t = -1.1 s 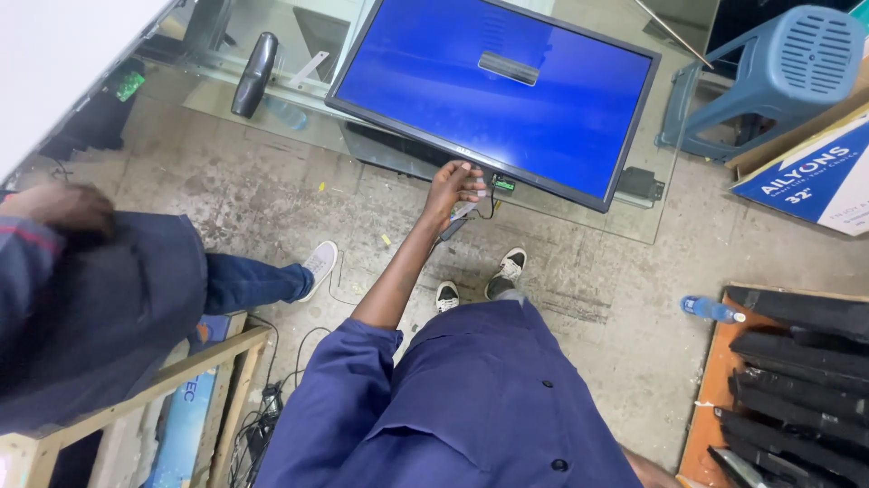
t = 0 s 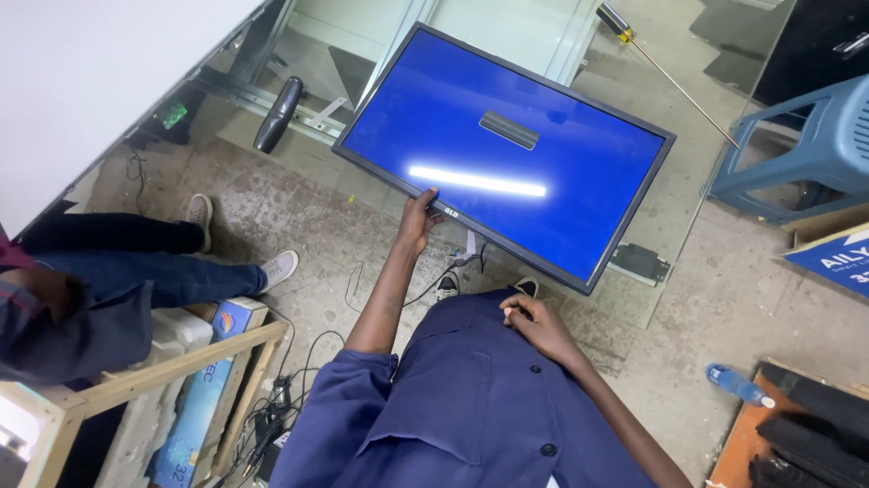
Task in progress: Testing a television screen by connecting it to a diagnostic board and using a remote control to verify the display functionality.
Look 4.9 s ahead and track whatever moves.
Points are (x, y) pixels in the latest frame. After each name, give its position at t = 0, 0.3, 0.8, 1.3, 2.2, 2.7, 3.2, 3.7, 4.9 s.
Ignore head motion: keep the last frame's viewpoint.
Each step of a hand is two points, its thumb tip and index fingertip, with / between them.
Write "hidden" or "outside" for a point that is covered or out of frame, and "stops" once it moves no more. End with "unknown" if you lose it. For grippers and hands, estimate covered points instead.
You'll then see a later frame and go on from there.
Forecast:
black flat-screen television: (504, 155) (499, 158) (487, 148) (488, 155) (489, 170) (490, 176) stops
black power cable: (483, 255) (483, 255) (483, 255) (483, 255) (498, 258) (502, 269) (505, 272) (497, 273) (488, 284)
left hand: (436, 189)/(435, 194) (438, 188)/(440, 189) (446, 178)/(437, 180) (455, 177)/(448, 179) (460, 202)/(445, 202) (464, 219)/(446, 214) (465, 222)/(446, 217) (465, 226)/(447, 219) (470, 227)/(451, 223)
right hand: (509, 313)/(499, 310) (488, 307)/(478, 302) (467, 297)/(462, 291) (506, 249)/(498, 243) (516, 238)/(509, 239) (516, 250)/(513, 250) (518, 254)/(518, 252) (513, 256)/(510, 257) (517, 261)/(509, 261)

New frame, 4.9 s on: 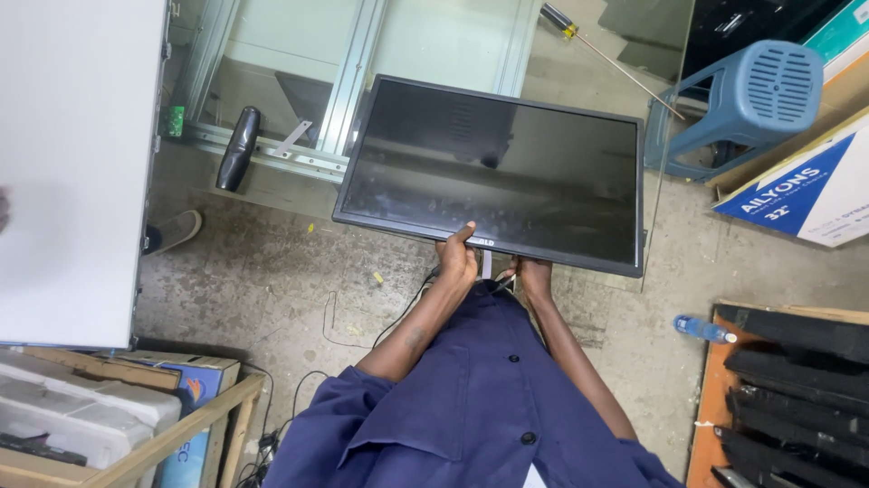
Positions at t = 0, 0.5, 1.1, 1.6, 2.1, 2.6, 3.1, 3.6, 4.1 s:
black flat-screen television: (492, 172) (501, 170) (501, 169) (515, 157) (519, 155) (520, 157) (519, 160) (522, 159) (508, 173)
white ribbon cable with small board: (486, 264) (486, 264) (500, 250) (511, 251) (510, 273) (517, 278) (487, 267) (504, 277) (538, 301)
black power cable: (504, 279) (400, 304) (400, 304) hidden hidden hidden hidden hidden hidden
left hand: (476, 225)/(453, 225) (469, 223)/(461, 223) (471, 228)/(464, 225) (482, 198)/(478, 200) (481, 191)/(475, 194) (486, 194)/(478, 197) (487, 199)/(479, 200) (490, 201)/(481, 200) (474, 227)/(466, 224)
right hand: (524, 252)/(516, 253) (525, 276)/(516, 281) (512, 258)/(512, 247) (494, 214)/(493, 210) (500, 211)/(498, 217) (505, 207)/(505, 215) (500, 218)/(498, 212) (512, 218)/(507, 214) (522, 265)/(513, 264)

